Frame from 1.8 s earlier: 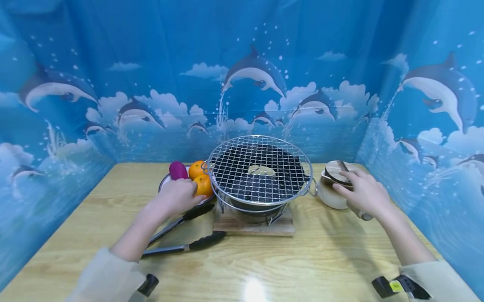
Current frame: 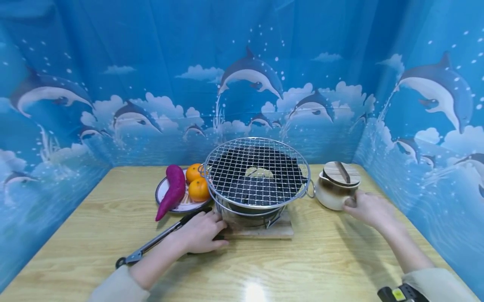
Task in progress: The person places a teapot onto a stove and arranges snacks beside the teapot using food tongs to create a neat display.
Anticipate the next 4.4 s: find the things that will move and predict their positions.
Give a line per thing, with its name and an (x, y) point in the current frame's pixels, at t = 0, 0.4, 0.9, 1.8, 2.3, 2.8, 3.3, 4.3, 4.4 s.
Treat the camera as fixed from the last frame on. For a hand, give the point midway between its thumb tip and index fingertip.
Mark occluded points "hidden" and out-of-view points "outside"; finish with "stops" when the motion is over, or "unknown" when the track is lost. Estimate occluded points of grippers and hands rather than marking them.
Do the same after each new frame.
ceramic teapot with wooden lid: (337, 187) (337, 188) (338, 187) (337, 187) (336, 187) (340, 184) (343, 178) (341, 165) (339, 164)
right hand: (349, 205) (351, 204) (353, 204) (353, 205) (354, 206) (360, 204) (366, 197) (365, 185) (364, 183)

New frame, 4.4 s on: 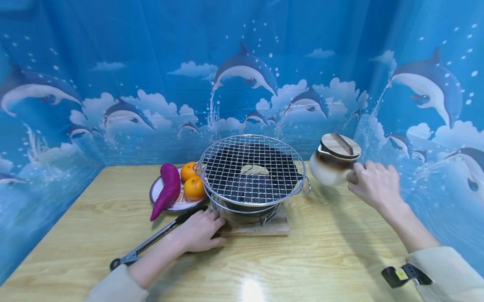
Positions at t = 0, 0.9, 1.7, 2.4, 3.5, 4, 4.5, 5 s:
ceramic teapot with wooden lid: (334, 160) (334, 146) (328, 135) (316, 129) (292, 131) (282, 135) (279, 137) (277, 138)
right hand: (358, 179) (359, 166) (359, 155) (347, 148) (325, 147) (313, 150) (311, 149) (308, 150)

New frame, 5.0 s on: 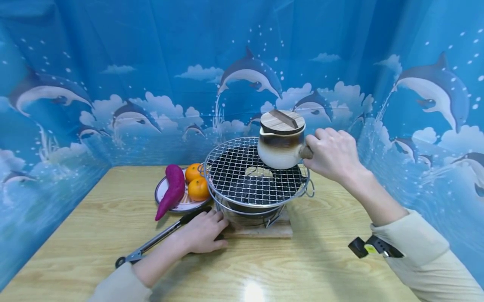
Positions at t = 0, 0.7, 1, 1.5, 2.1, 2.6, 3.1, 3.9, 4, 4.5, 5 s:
black-tipped metal tongs: (164, 237) (164, 237) (164, 237) (164, 237) (164, 237) (164, 237) (164, 237) (164, 237) (164, 237) (179, 231) (175, 234)
left hand: (227, 235) (227, 234) (227, 234) (227, 234) (214, 226) (199, 230) (189, 232) (188, 237) (188, 238) (185, 243) (184, 239)
right hand: (312, 153) (309, 153) (307, 152) (305, 153) (318, 177) (319, 199) (305, 216) (285, 232) stops

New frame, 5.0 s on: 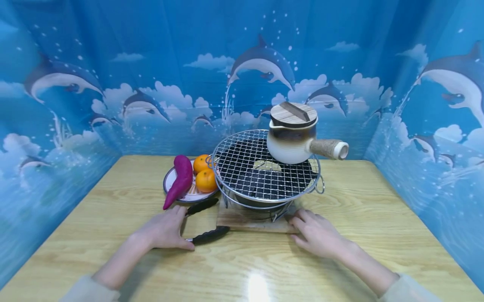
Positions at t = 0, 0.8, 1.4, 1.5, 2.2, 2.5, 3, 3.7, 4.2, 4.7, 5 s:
black-tipped metal tongs: (178, 231) (178, 231) (176, 236) (175, 236) (174, 220) (169, 213) (167, 203) (159, 203) stops
left hand: (190, 231) (189, 228) (186, 229) (185, 229) (180, 217) (174, 211) (169, 204) (162, 201) stops

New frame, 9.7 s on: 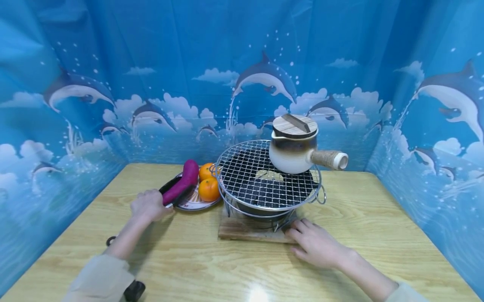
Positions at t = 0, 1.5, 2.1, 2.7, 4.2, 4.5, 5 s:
black-tipped metal tongs: (162, 201) (159, 175) (168, 163) (174, 156) (200, 152) (203, 153) (208, 153)
purple sweet potato: (186, 182) (191, 156) (200, 145) (207, 139) (233, 141) (237, 143) (243, 143)
left hand: (163, 208) (164, 183) (172, 169) (179, 164) (204, 161) (207, 159) (213, 158)

